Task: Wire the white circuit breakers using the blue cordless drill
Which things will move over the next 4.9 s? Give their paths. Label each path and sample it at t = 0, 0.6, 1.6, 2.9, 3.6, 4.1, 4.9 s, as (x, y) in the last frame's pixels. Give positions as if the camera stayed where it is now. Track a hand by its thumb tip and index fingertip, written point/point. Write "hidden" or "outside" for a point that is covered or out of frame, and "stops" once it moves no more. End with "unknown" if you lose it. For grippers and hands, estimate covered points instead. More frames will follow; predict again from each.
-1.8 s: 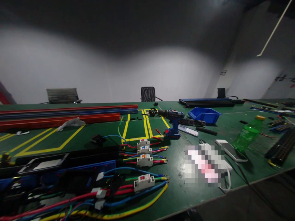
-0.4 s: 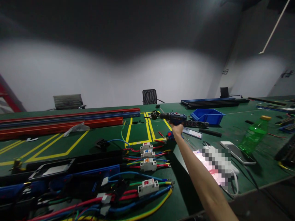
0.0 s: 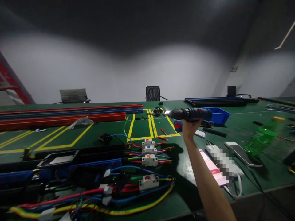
blue cordless drill: (190, 117) hidden (154, 137) (151, 137) (152, 135) (152, 135) (149, 137)

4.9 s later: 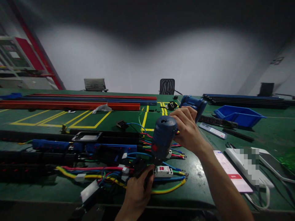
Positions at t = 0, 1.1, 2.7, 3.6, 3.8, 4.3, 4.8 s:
blue cordless drill: (170, 130) (170, 130) hidden hidden (199, 120) stops
left hand: (150, 175)/(153, 166) (149, 175)/(153, 165) (151, 176)/(153, 164) (151, 177)/(156, 168) (150, 177)/(157, 170) stops

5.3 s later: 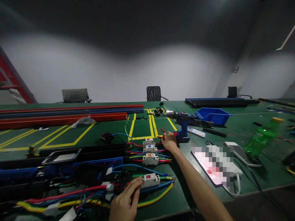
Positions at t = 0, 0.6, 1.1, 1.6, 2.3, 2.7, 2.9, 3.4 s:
short red wire: (163, 131) (163, 131) (161, 135) (160, 135) (163, 136) (165, 135) (164, 136) (170, 176)
left hand: (138, 188)/(143, 181) (138, 188)/(143, 180) (138, 189)/(142, 181) (138, 189)/(143, 181) (148, 195)/(156, 187) (155, 181)/(159, 175) (154, 180)/(156, 175) (154, 180)/(155, 176)
right hand: (163, 138)/(164, 136) (162, 136)/(162, 136) (162, 136)/(162, 135) (162, 133)/(163, 134) (168, 136)/(165, 134) (166, 136)/(165, 135) (166, 139)/(165, 138) (171, 177)/(168, 173)

